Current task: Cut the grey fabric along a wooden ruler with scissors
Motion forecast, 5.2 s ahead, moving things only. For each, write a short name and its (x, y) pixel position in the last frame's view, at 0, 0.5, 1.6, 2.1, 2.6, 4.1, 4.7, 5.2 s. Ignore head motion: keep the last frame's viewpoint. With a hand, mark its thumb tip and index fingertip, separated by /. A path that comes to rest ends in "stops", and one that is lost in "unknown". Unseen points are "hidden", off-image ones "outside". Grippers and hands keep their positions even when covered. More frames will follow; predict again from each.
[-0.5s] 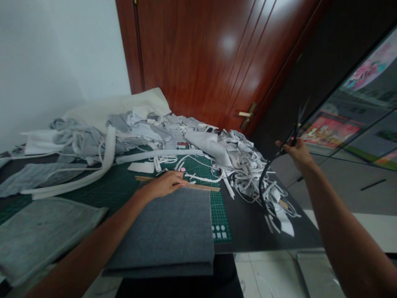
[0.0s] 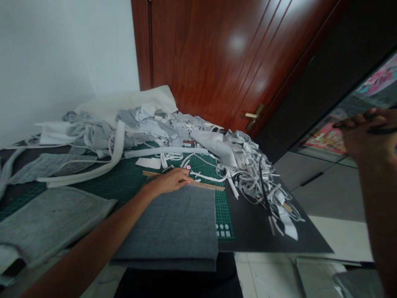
black scissors: (381, 129) (283, 189) (241, 194) (241, 193) hidden (243, 197) stops
right hand: (372, 110)/(347, 114) (289, 204)/(292, 206) (261, 202)/(260, 205) (258, 200)/(257, 202) unknown

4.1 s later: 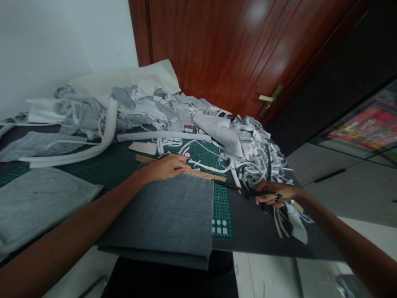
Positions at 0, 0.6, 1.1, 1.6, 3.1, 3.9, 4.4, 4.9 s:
right hand: (260, 202)/(259, 205) (261, 203)/(260, 206) (263, 202)/(263, 204) (261, 200)/(261, 206) (260, 198)/(264, 199) (257, 200)/(263, 198) (257, 201)/(265, 201) (258, 198)/(265, 197)

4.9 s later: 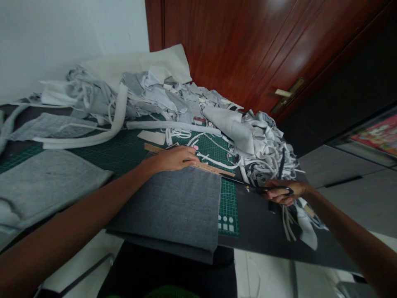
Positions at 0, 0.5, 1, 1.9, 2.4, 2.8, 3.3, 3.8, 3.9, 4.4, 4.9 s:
black scissors: (252, 187) (252, 186) (249, 186) (246, 184) stops
right hand: (268, 197)/(273, 196) (265, 195)/(272, 195) (262, 195)/(270, 194) (260, 194)/(265, 192) (259, 192)/(263, 193) (256, 191)/(263, 190) (255, 191)/(262, 190) (255, 193)/(262, 191) stops

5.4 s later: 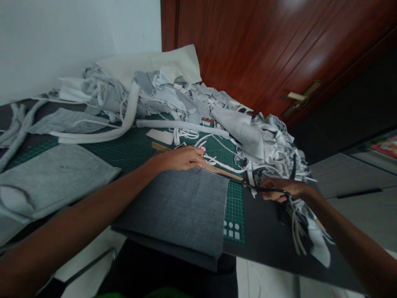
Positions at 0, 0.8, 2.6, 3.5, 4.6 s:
black scissors: (251, 187) (251, 187) hidden (248, 186) (243, 184)

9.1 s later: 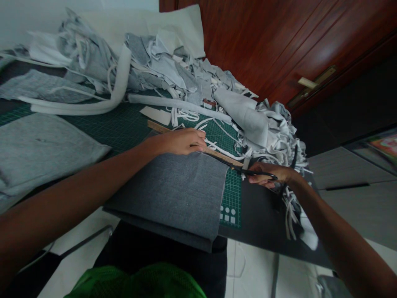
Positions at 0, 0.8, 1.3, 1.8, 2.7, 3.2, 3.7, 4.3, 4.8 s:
black scissors: (239, 170) (240, 170) (239, 169) (239, 169) (239, 169) (239, 170) (238, 171) (234, 169) (231, 167)
right hand: (249, 183)/(261, 181) (249, 183)/(264, 180) (248, 183)/(263, 181) (249, 184)/(262, 181) (249, 185)/(262, 182) (249, 179)/(262, 180) (247, 181)/(257, 181) (243, 180)/(253, 180) (239, 181)/(248, 177)

